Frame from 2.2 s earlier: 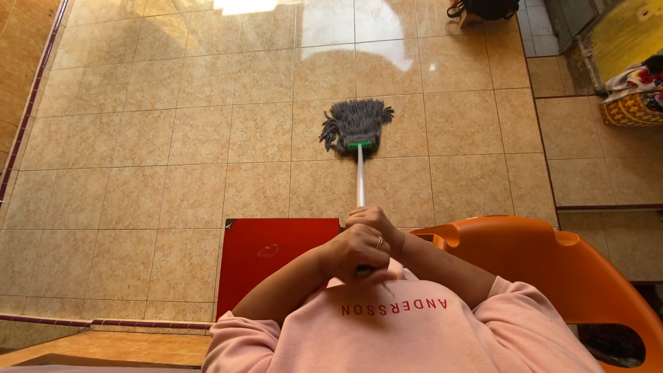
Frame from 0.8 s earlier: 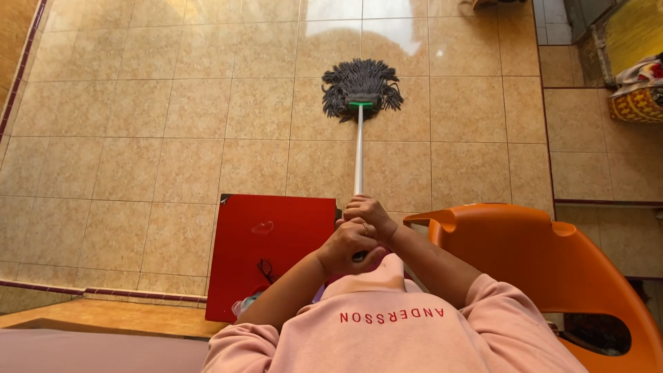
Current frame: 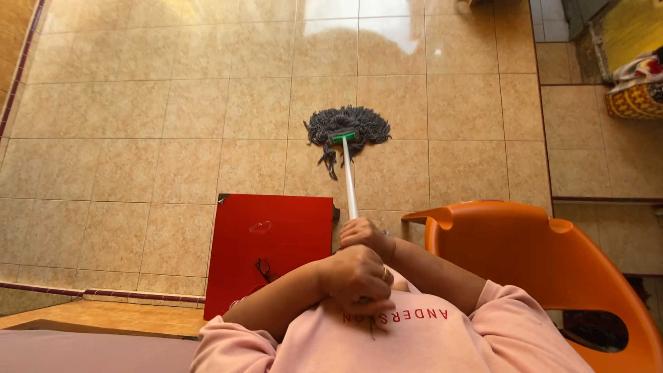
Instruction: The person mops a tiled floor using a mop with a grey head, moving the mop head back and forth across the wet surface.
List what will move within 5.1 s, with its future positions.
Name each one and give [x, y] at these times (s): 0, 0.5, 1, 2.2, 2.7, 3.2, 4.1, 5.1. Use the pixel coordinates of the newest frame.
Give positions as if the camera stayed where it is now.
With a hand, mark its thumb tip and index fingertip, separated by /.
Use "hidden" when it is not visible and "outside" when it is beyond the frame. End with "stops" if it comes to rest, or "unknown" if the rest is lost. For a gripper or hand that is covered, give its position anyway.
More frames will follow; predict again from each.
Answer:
grey string mop with white handle: [344, 138] [337, 90] [328, 162] [315, 97] [314, 125] [300, 44] [295, 45] [271, 16]
left hand: [388, 306]/[363, 294] [376, 231]/[369, 233] [389, 326]/[365, 309] [363, 219]/[344, 222] [354, 268]/[327, 252] [332, 134]/[318, 145] [355, 166]/[329, 164] [323, 142]/[325, 140]
right hand: [340, 251]/[349, 246] [339, 211]/[343, 207] [339, 269]/[345, 258] [328, 204]/[323, 197] [314, 226]/[317, 216] [311, 148]/[309, 139] [322, 160]/[317, 153] [310, 143]/[303, 141]

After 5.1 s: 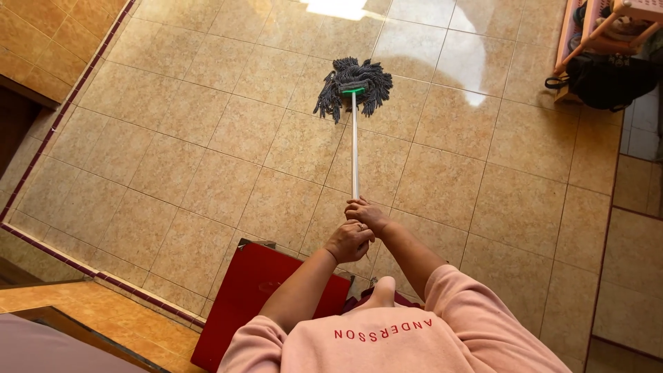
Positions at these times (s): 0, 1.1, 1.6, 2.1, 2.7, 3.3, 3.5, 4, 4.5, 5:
grey string mop with white handle: [353, 92] [345, 307] [353, 190] [382, 317] [431, 257] [442, 208] [436, 283] outside [455, 219] [469, 300]
left hand: [367, 240]/[370, 241] outside [352, 353]/[337, 356] outside outside outside outside outside outside outside
right hand: [353, 223]/[347, 218] outside [320, 287]/[331, 287] outside [352, 326]/[371, 333] [370, 298]/[381, 303] [355, 354]/[367, 358] outside [389, 297]/[399, 302] [379, 353]/[392, 359]

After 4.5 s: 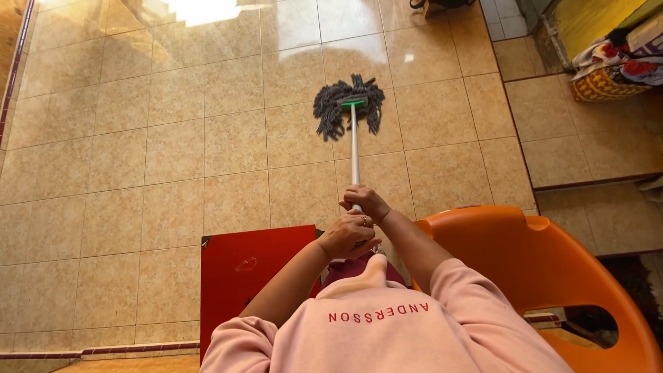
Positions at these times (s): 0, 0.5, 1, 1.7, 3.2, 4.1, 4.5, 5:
grey string mop with white handle: [353, 105] [373, 142] [386, 181] [399, 96] [438, 106] [403, 145] [367, 179] [358, 95]
left hand: [378, 242]/[363, 243] [375, 283]/[357, 280] [391, 358]/[361, 326] [387, 235]/[376, 237] [399, 225]/[382, 226] [383, 315]/[362, 301] outside/[364, 350] [387, 222]/[373, 225]
right hand: [341, 202]/[350, 201] [338, 230]/[350, 228] [355, 279]/[369, 269] [362, 209]/[368, 209] [373, 195]/[382, 196] [359, 261]/[362, 251] [352, 299]/[362, 284] [357, 204]/[358, 200]

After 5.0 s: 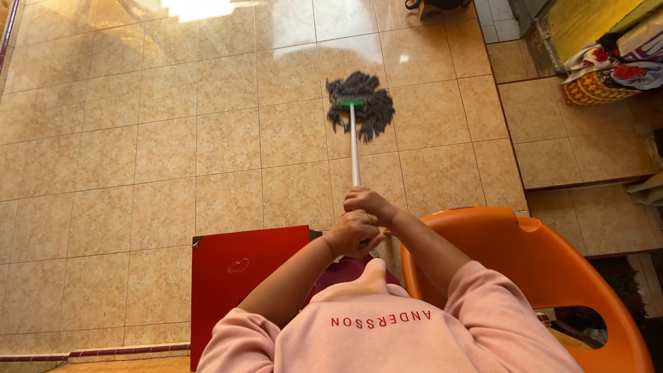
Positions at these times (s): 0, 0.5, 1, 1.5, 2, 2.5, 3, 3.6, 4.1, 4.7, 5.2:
grey string mop with white handle: [352, 105] [355, 100] [318, 217] [298, 180] [294, 84] [297, 164] [291, 199] [291, 85] [286, 139] [252, 192] [233, 92]
left hand: [382, 238]/[368, 241] [364, 253]/[352, 256] outside outside/[320, 361] [334, 208]/[335, 209] [347, 325]/[337, 325] outside [330, 199]/[322, 206] [329, 279]/[311, 283] outside/[301, 372] [294, 184]/[288, 190]
right hand: [352, 216]/[352, 212] [341, 230]/[337, 222] [311, 357]/[316, 341] [305, 304]/[314, 294] [319, 201]/[312, 198] [310, 286]/[299, 276] [306, 323]/[306, 309] [308, 197]/[305, 195] [297, 262]/[296, 252] [283, 325]/[285, 310] [279, 196]/[278, 191]

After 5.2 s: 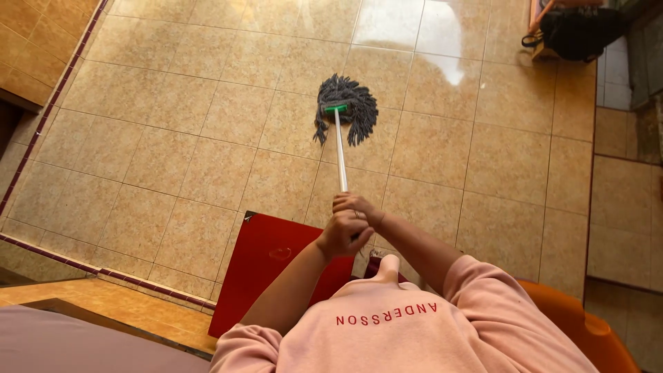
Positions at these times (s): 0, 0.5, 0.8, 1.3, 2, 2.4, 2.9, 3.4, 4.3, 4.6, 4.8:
grey string mop with white handle: [336, 109] [331, 93] [340, 138] [331, 245] [316, 128] [316, 130] [317, 204] [298, 192] [274, 123] [291, 186] [294, 220]
left hand: [371, 230]/[362, 234] [373, 221]/[365, 227] [375, 282]/[362, 288] outside [369, 237]/[357, 246] [366, 241]/[356, 251] outside [367, 346]/[369, 350] [336, 238]/[344, 234] [376, 307]/[397, 298] outside
right hand: [342, 223]/[342, 217] [344, 213]/[344, 211] [339, 258]/[333, 255] [343, 369]/[336, 356] [333, 230]/[330, 226] [331, 236]/[328, 234] [343, 331]/[333, 321] [331, 311]/[331, 300] [309, 234]/[309, 229] [334, 292]/[334, 281] [341, 332]/[342, 322]

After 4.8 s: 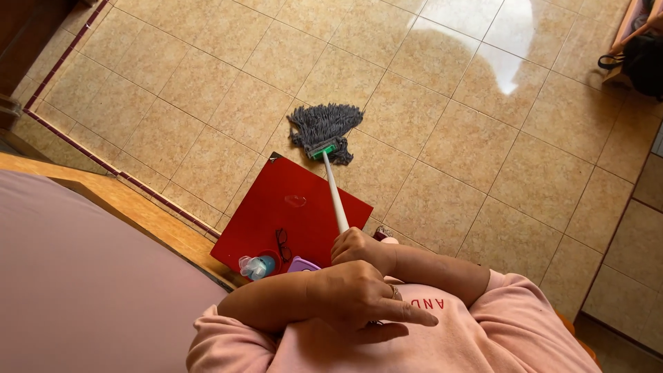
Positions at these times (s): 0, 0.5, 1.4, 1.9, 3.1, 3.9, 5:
grey string mop with white handle: [324, 151] [311, 134] [323, 108] [380, 174] [391, 83] [414, 181] [440, 176]
left hand: [399, 335]/[428, 324] [392, 272]/[359, 269] [384, 248]/[366, 249] [418, 360]/[390, 334] [398, 234]/[386, 234] [395, 372]/[371, 342] [397, 367]/[371, 335]
right hand: [341, 274]/[344, 267] [338, 245]/[344, 236] [343, 226]/[344, 220] [367, 283]/[377, 270] [368, 211]/[370, 208] [369, 296]/[379, 283] [376, 283]/[380, 274]

